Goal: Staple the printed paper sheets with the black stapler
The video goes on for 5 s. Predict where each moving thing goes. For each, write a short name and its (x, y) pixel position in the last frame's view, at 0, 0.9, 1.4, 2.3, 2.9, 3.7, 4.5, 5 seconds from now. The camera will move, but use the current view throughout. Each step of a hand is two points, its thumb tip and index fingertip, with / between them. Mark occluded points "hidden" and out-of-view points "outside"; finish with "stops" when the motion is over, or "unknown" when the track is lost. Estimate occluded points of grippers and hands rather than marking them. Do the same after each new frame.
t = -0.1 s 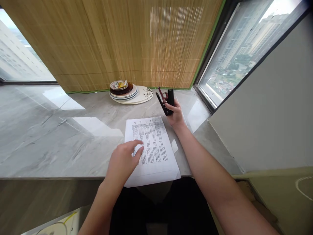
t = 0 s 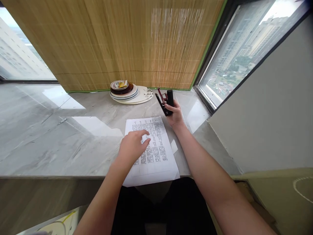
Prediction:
black stapler: (166, 103) (165, 104) (165, 104) (163, 106) (159, 108) (141, 137) stops
strip of staples: hidden (138, 125) (141, 123) hidden hidden (101, 129) stops
strip of staples: hidden (137, 130) (138, 129) (116, 125) (105, 123) hidden (125, 140) (126, 140)
left hand: (148, 139)/(148, 135) (137, 125)/(140, 119) (135, 123)/(144, 113) (108, 122)/(114, 118) (108, 120)/(109, 117) (131, 139)/(135, 138) (130, 141)/(132, 139) (130, 140)/(132, 140)
right hand: (164, 105)/(167, 98) (164, 105)/(164, 98) (164, 105)/(165, 99) (162, 108)/(163, 100) (157, 111)/(158, 101) (140, 144)/(137, 134) stops

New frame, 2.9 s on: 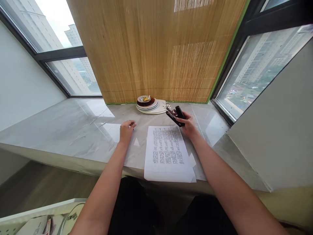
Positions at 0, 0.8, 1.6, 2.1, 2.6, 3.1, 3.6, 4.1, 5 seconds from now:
black stapler: (177, 116) (161, 139) (161, 140) (161, 139) (162, 139) (162, 139) (166, 137) (160, 144) (187, 127)
strip of staples: (132, 126) hidden (147, 141) (147, 141) (146, 141) (145, 141) (148, 139) hidden hidden
left hand: (135, 124)/(135, 122) (152, 140)/(155, 139) (150, 142)/(152, 140) (151, 141)/(152, 141) (151, 141)/(151, 141) (151, 141)/(152, 141) (150, 139)/(152, 138) (149, 142)/(150, 141) (153, 143)/(155, 137)
right hand: (175, 118)/(176, 110) (160, 144)/(158, 136) (160, 146)/(158, 137) (160, 146)/(158, 136) (160, 146)/(158, 135) (161, 146)/(158, 136) (165, 142)/(163, 133) (160, 151)/(158, 141) (187, 128)/(190, 119)

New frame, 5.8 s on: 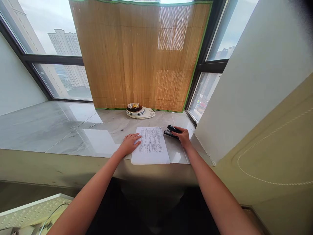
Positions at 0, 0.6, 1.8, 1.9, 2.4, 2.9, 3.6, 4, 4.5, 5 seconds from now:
black stapler: (173, 131) (173, 132) (172, 132) (172, 132) (172, 132) (172, 132) (172, 135) (168, 136) (166, 134) (164, 132)
left hand: (140, 142)/(142, 137) (140, 141)/(142, 137) (140, 141)/(142, 137) (140, 141)/(142, 137) (140, 141)/(142, 137) (140, 141)/(142, 137) (140, 141)/(141, 137) (140, 142)/(141, 137) (144, 147)/(143, 137) (162, 143)/(162, 133)
right hand: (171, 132)/(172, 127) (171, 133)/(172, 127) (170, 133)/(171, 128) (170, 133)/(171, 128) (171, 133)/(172, 127) (171, 133)/(172, 128) (170, 137)/(170, 131) (166, 139)/(165, 134) (160, 134)/(161, 133) (161, 135)/(157, 132)

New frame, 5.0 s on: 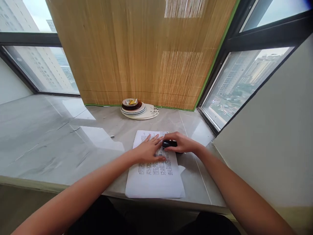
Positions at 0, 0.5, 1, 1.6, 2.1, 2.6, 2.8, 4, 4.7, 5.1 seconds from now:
black stapler: (171, 144) (172, 142) (171, 144) (172, 145) (169, 147) (175, 144) (181, 137) (160, 137) stops
left hand: (167, 161)/(167, 143) (168, 152)/(164, 134) (168, 154)/(165, 135) (168, 154)/(166, 134) (167, 153)/(165, 136) (165, 150)/(164, 136) (161, 146)/(164, 136) (148, 126)/(151, 128) (143, 120)/(150, 126) (137, 118)/(150, 127)
right hand: (166, 150)/(161, 144) (166, 130)/(170, 142) (166, 134)/(171, 143) (167, 137)/(171, 146) (163, 139)/(167, 145) (173, 150)/(169, 143) (178, 140)/(179, 136) (159, 139)/(159, 132) (171, 135)/(179, 133) (171, 135)/(178, 132)

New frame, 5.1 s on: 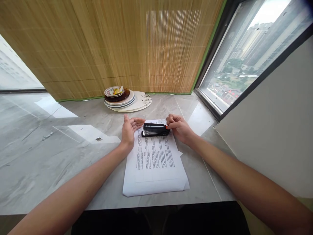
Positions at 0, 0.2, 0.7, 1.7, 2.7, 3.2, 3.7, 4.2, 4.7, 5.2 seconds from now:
strip of staples: (99, 139) (99, 139) (99, 139) (99, 139) (99, 139) (99, 139) (99, 139) (100, 137) (125, 121) (138, 124)
left hand: (124, 112)/(143, 121) (125, 112)/(144, 121) (125, 112)/(142, 121) (136, 117)/(142, 116) (151, 134)/(153, 122) (149, 132)/(149, 125) (118, 116)/(114, 121) (107, 142)/(100, 138) (129, 123)/(125, 122) (140, 124)/(138, 120)
right hand: (168, 128)/(177, 123) (168, 128)/(176, 123) (165, 125)/(168, 124) (160, 131)/(150, 134) (156, 136)/(147, 131) (163, 122)/(162, 124) (180, 115)/(182, 115) (181, 109)/(182, 113) (184, 105)/(184, 112) (160, 124)/(159, 124)

